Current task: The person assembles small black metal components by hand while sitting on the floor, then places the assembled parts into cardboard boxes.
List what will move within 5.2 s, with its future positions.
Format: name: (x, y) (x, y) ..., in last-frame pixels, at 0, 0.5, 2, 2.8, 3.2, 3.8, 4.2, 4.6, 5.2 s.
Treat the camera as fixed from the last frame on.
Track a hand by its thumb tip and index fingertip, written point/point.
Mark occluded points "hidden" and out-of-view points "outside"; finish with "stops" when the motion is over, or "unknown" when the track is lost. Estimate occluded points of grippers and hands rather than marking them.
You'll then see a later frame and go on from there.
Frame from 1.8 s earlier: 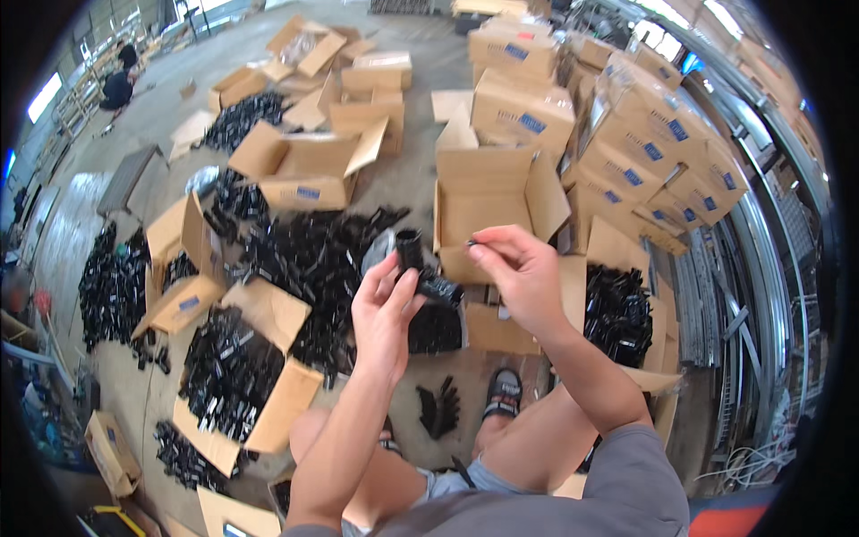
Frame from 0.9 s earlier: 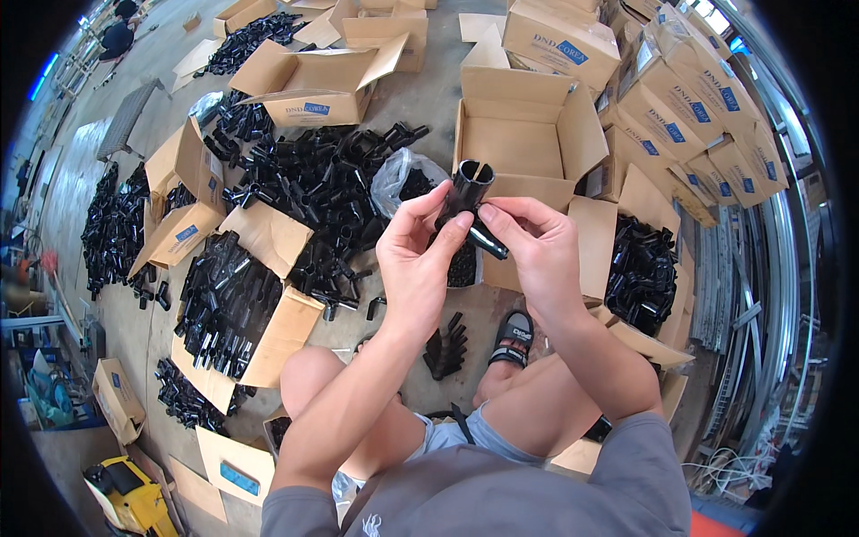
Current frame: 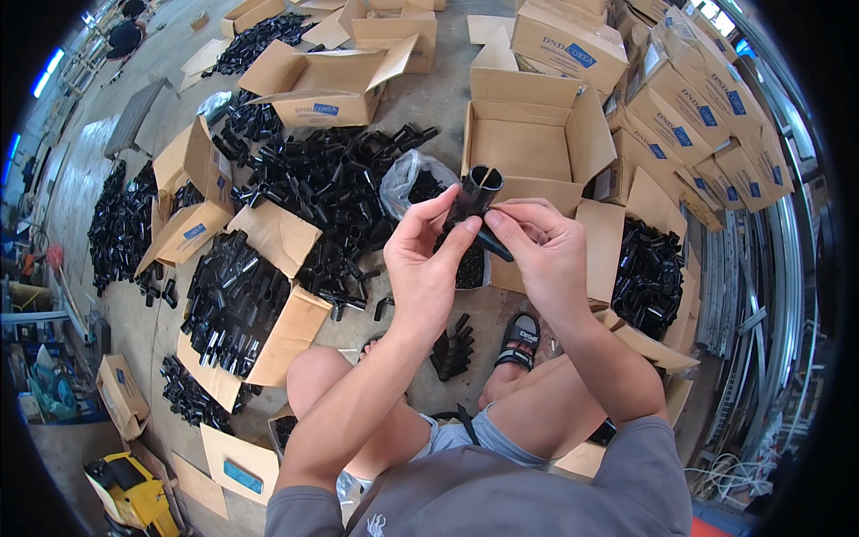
black metal pipe joint: (476, 209) (464, 212) (454, 209) (455, 211) (453, 213) (660, 308) hidden hidden hidden
left hand: (476, 226)/(458, 192) (459, 233)/(443, 204) (443, 231)/(431, 202) (439, 227)/(426, 200) (445, 226)/(432, 195) (514, 298)/(506, 235) (503, 283)/(506, 249) (491, 251)/(485, 257) (321, 279)/(319, 277)
right hand: (494, 219)/(490, 209) (482, 225)/(487, 213) (483, 228)/(485, 217) (483, 229)/(489, 215) (487, 218)/(487, 206) (658, 301)/(652, 310) (651, 398)/(650, 406) (679, 317)/(683, 317) (437, 324)/(442, 323)

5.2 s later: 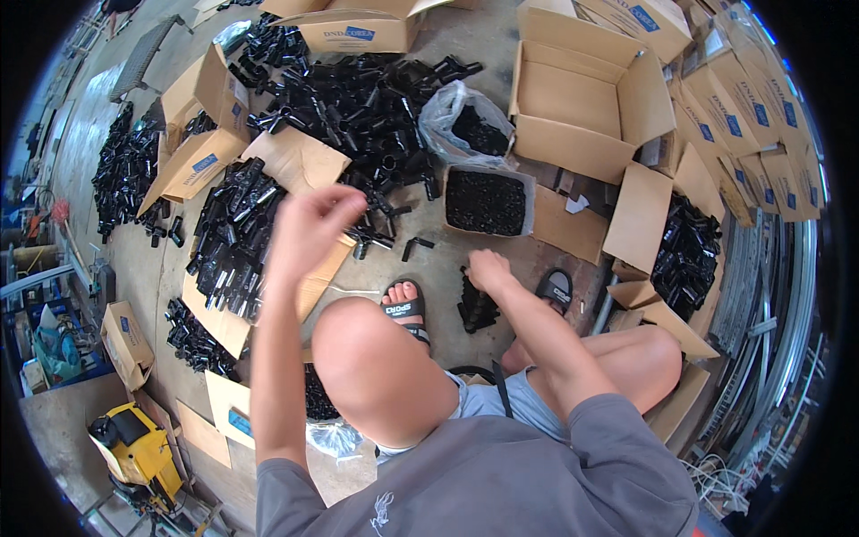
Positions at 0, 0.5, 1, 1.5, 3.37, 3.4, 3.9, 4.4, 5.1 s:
black metal joint half: hidden (482, 262) (472, 218) (548, 202) (559, 167) (560, 166) (493, 97) (524, 95) (499, 73)
black metal joint half: (415, 246) (427, 251) (376, 192) (504, 212) (515, 130) (515, 132) (441, 78) (503, 88) (472, 70)
left hand: (360, 205)/(356, 203) (416, 255)/(418, 240) (392, 202)/(406, 183) (526, 257)/(519, 229) (534, 148)/(529, 124) (535, 149)/(530, 124) (468, 82)/(448, 53) (522, 96)/(496, 65) (476, 61)/(460, 52)
right hand: (472, 268)/(477, 267) (485, 253)/(487, 258) (456, 233)/(474, 181) (555, 198)/(556, 156) (572, 169)/(567, 145) (572, 167)/(568, 143) (549, 77)/(515, 61) (471, 139)/(474, 138) (488, 108)/(487, 99)

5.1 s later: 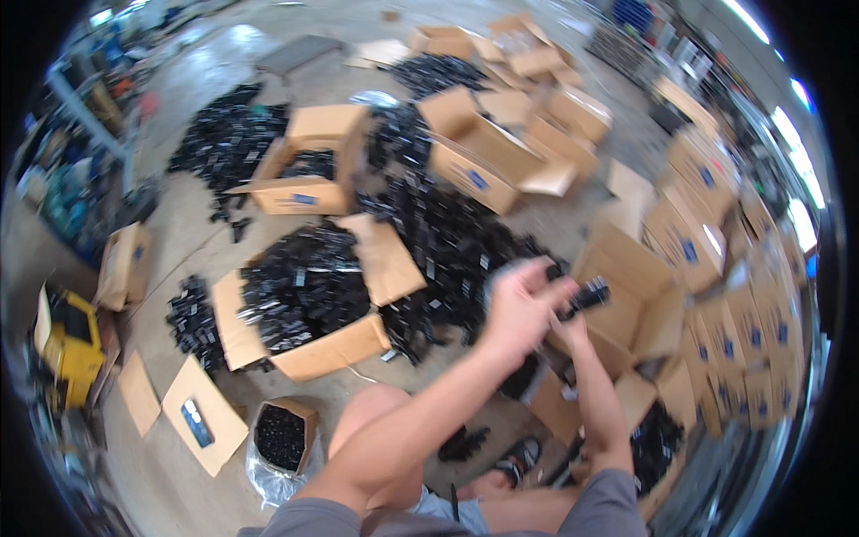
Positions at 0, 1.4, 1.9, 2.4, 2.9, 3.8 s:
black metal joint half: (578, 298) (615, 341) (617, 345) (623, 351) (594, 371) (585, 347)
black metal joint half: (564, 287) (611, 333) (605, 335) (613, 346) (593, 367) (584, 338)
left hand: (571, 286)/(563, 272) (601, 322)/(605, 309) (608, 336)/(608, 304) (608, 369)/(621, 333) (604, 354)/(609, 351) (585, 326)/(579, 317)
right hand: (546, 298)/(548, 290) (626, 359)/(625, 351) (628, 359)/(623, 349) (633, 357)/(617, 352) (607, 357)/(601, 349) (504, 385)/(505, 382)

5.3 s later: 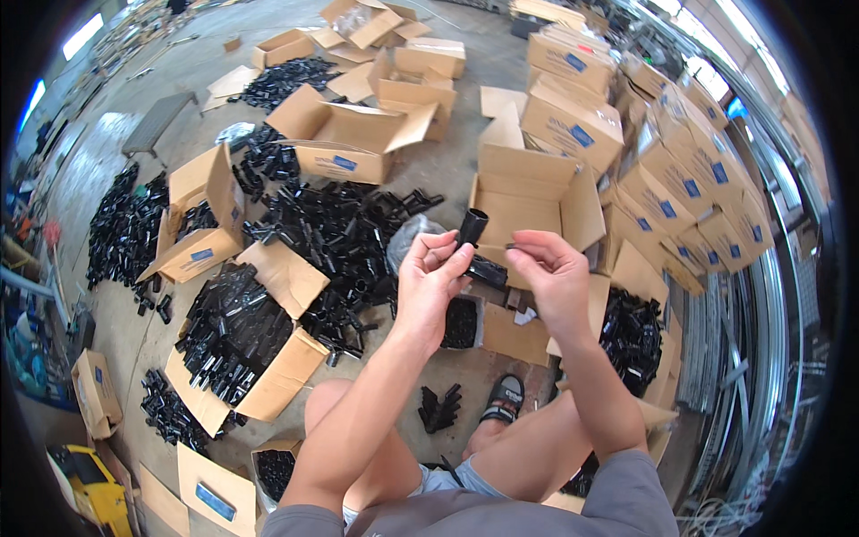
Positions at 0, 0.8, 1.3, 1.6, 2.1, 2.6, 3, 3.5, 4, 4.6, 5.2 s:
black metal joint half: (476, 255) (492, 262) (490, 263) (489, 260) (488, 257) (489, 259) (488, 256) (486, 286) (490, 287) (412, 217) (448, 230)
black metal joint half: (472, 247) (488, 257) (486, 258) (486, 256) (484, 254) (484, 256) (483, 253) (480, 280) (485, 282) (402, 215) (438, 227)
small black nut: (510, 247) (500, 267) hidden hidden hidden hidden hidden hidden hidden hidden hidden
left hand: (468, 247)/(456, 237) (491, 269)/(478, 258) (489, 272)/(474, 260) (490, 272)/(475, 259) (487, 269)/(473, 257) (488, 269)/(473, 256) (485, 268)/(472, 254) (484, 285)/(483, 267) (488, 292)/(485, 271) (395, 212)/(391, 213) (437, 227)/(427, 215)
right hand: (514, 251)/(514, 239) (504, 272)/(506, 263) (501, 270)/(500, 267) (499, 271)/(501, 266) (503, 274)/(509, 263) (500, 273)/(508, 262) (496, 273)/(503, 259) (502, 307)/(496, 285) (507, 308)/(503, 285) (442, 259)/(444, 259) (427, 275)/(436, 269)

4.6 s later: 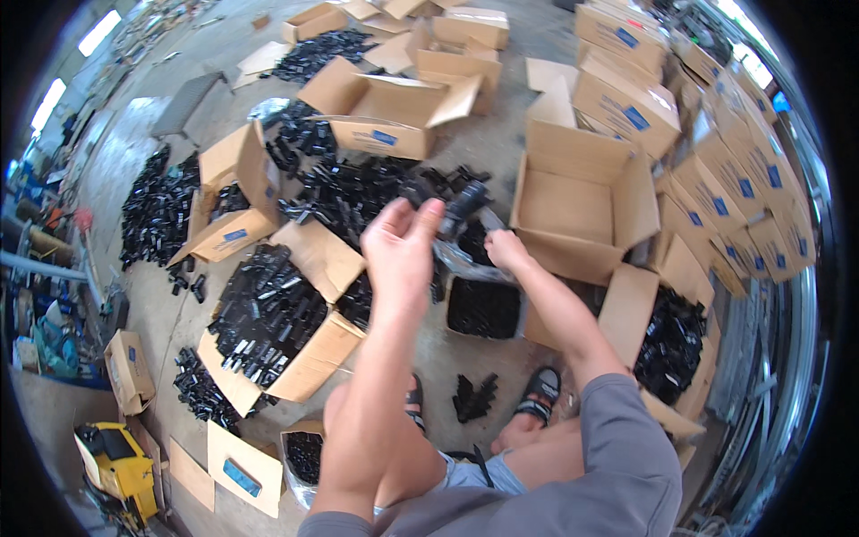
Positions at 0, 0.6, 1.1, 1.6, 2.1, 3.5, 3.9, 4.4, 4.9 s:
black metal joint half: (456, 211) (496, 227) (470, 193) (547, 246) (568, 271) (582, 287) (562, 307) (541, 277) (510, 260)
black metal joint half: (446, 208) (485, 223) (453, 195) (535, 243) (557, 267) (573, 288) (559, 302) (537, 268) (502, 253)
small black bolt: hidden hidden hidden (573, 272) (586, 285) hidden hidden hidden hidden
left hand: (437, 205)/(433, 206) (485, 223)/(473, 207) (434, 201)/(445, 201) (506, 239)/(525, 237) (532, 261)/(546, 255) (564, 310)/(566, 263) (554, 296)/(558, 285) (530, 266)/(526, 249) (510, 256)/(492, 237)
right hand: (486, 245)/(488, 244) (469, 259)/(478, 253) (492, 208)/(500, 202) (576, 289)/(579, 279) (585, 297)/(587, 284) (603, 292)/(580, 289) (574, 299)/(562, 291) (521, 277)/(523, 269) (484, 326)/(487, 318)

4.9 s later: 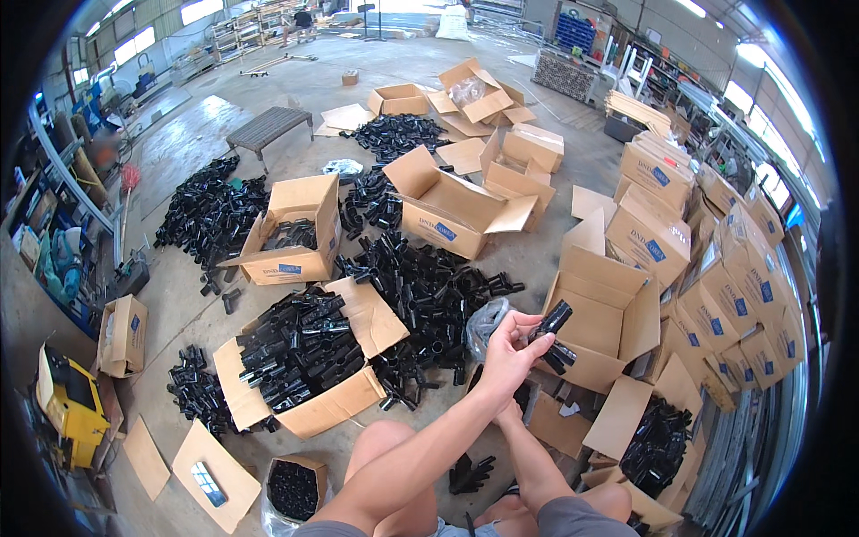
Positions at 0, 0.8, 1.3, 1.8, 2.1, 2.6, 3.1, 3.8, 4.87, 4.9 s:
black metal joint half: (552, 340) (554, 331) (578, 352) stops
black metal joint half: (548, 334) (550, 325) (575, 348) stops
left hand: (553, 336)/(542, 322) (548, 328)/(537, 315) (573, 364)/(566, 345) (574, 369)/(569, 349) (567, 367)/(564, 347) stops
right hand: (495, 411)/(499, 406) (562, 339)/(561, 330) (583, 364)/(584, 354) (586, 369)/(588, 358) (583, 367)/(582, 358) (588, 363)/(586, 356) (582, 368)/(584, 360) stops

